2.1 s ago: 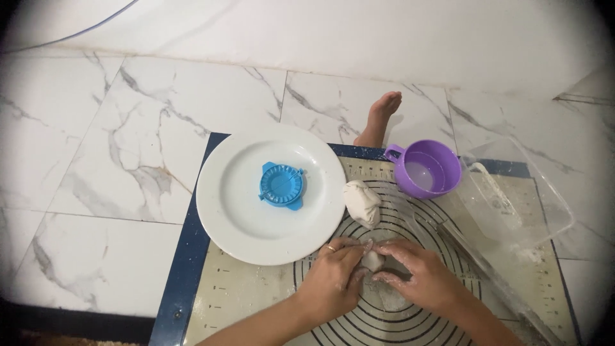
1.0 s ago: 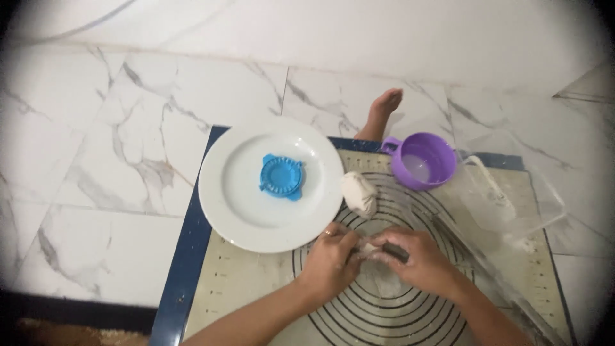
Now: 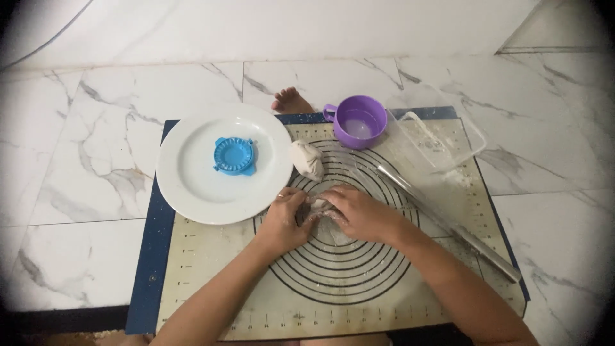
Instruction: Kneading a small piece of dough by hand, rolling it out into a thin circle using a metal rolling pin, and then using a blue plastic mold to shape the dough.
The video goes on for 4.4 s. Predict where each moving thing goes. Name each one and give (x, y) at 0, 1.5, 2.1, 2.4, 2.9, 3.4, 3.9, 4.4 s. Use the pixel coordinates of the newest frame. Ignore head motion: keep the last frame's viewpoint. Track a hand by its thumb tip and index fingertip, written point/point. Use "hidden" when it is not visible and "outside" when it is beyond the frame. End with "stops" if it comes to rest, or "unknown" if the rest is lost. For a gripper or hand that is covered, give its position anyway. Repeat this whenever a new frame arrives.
left hand: (315, 213)/(310, 205) (314, 203)/(302, 187) (306, 208)/(300, 186) (313, 210)/(300, 188) (308, 218)/(301, 202) (305, 212)/(301, 207) (305, 209)/(304, 203) (310, 207)/(304, 193)
right hand: (330, 209)/(320, 197) (329, 210)/(317, 194) (312, 210)/(304, 193) (314, 206)/(306, 195) (324, 219)/(314, 205) (320, 215)/(315, 206) (325, 206)/(319, 200) (327, 208)/(319, 188)

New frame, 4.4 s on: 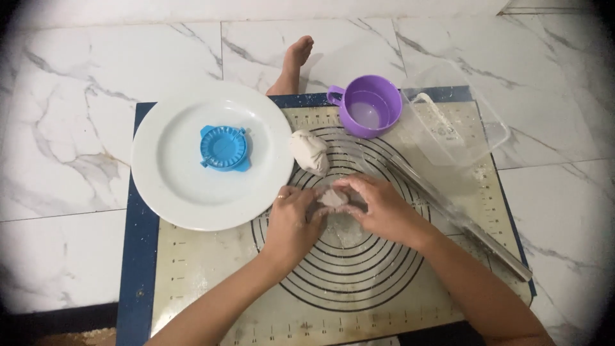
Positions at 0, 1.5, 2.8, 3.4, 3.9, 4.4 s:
right hand: (346, 209)/(337, 187) (348, 212)/(333, 192) (344, 206)/(328, 195) (349, 211)/(338, 200) (352, 207)/(339, 200) (356, 200)/(345, 187)

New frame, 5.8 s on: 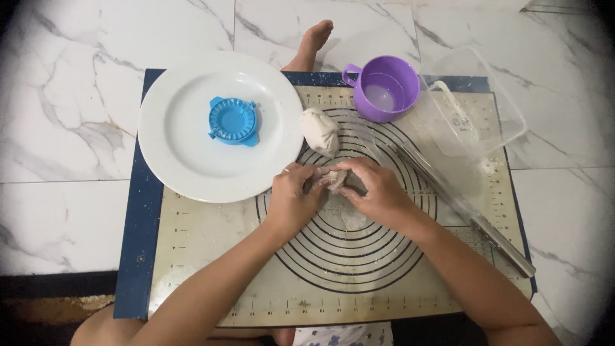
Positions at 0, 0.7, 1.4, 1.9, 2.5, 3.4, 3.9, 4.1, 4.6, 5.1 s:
left hand: (326, 184)/(321, 177) (332, 186)/(327, 173) (325, 183)/(322, 177) (338, 199)/(323, 174) (327, 192)/(329, 180) (337, 196)/(331, 184) (333, 195)/(334, 189) (330, 195)/(329, 186) (333, 192)/(327, 175) (330, 198)/(325, 178)
right hand: (341, 190)/(336, 167) (346, 183)/(344, 171) (348, 189)/(338, 174) (354, 187)/(341, 172) (347, 187)/(341, 185) (354, 196)/(349, 189) (354, 194)/(349, 188) (352, 196)/(345, 187) (346, 196)/(339, 172) (343, 198)/(340, 180)

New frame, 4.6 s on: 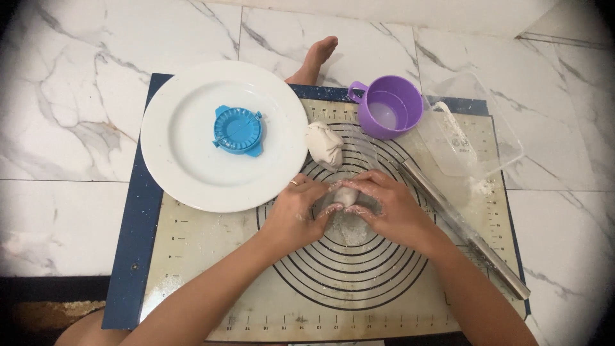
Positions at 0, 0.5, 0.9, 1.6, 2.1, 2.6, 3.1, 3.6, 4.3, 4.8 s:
right hand: (352, 210)/(346, 186) (349, 212)/(347, 193) (348, 210)/(345, 190) (348, 212)/(340, 180) (345, 209)/(348, 185) (350, 212)/(347, 201) (357, 211)/(341, 192) (350, 210)/(348, 200) (347, 209)/(346, 194) (346, 211)/(342, 191)

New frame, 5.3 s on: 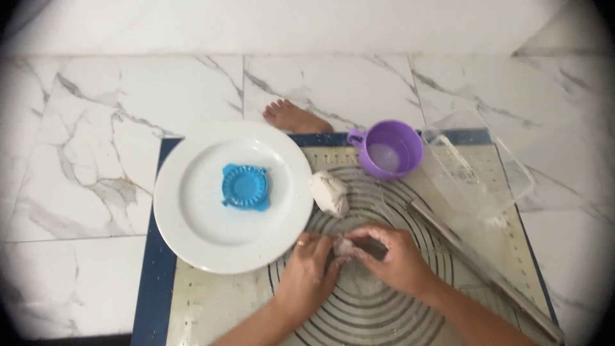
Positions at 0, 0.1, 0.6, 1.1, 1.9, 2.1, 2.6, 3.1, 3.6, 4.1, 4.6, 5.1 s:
small piece of white dough: (343, 247) (343, 247) (345, 248) (344, 247) (341, 250) (339, 251) (342, 252) (346, 250) (344, 252) (346, 250) (354, 267) (354, 262)
left hand: (341, 262)/(337, 238) (344, 266)/(339, 237) (335, 265)/(339, 243) (340, 262)/(339, 238) (339, 269)/(337, 241) (336, 267)/(336, 241) (334, 270)/(337, 248) (335, 266)/(337, 243) (334, 267)/(338, 244) (342, 266)/(339, 247) (356, 286)/(349, 268) (353, 280)/(347, 256)
right hand: (354, 256)/(349, 236) (352, 255)/(348, 239) (353, 255)/(353, 244) (354, 256)/(348, 246) (352, 260)/(345, 241) (354, 262)/(346, 244) (349, 266)/(341, 244) (355, 262)/(348, 246) (355, 268)/(344, 247) (361, 262)/(353, 242) (371, 274)/(353, 260) (367, 272)/(361, 258)

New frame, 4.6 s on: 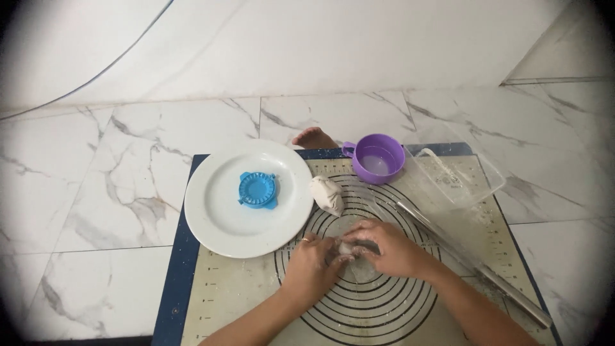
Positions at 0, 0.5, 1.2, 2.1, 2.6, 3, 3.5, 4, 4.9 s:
metal rolling pin: (471, 261) (471, 261) (471, 261) (475, 248) (471, 254) (423, 236) (366, 251) (361, 243) (354, 237)
left hand: (345, 262)/(340, 247) (344, 259)/(339, 238) (337, 256)/(337, 236) (345, 267)/(348, 239) (342, 263)/(341, 233) (353, 250)/(334, 211) (343, 251)/(328, 211) (337, 232)/(316, 188) (341, 233)/(316, 186)
right hand: (361, 255)/(344, 243) (357, 253)/(351, 240) (355, 247)/(343, 233) (423, 230)/(443, 231) (438, 230)/(445, 221) (395, 233)/(395, 216) (347, 259)/(339, 238) (365, 222)/(370, 195) (358, 213)/(363, 175)

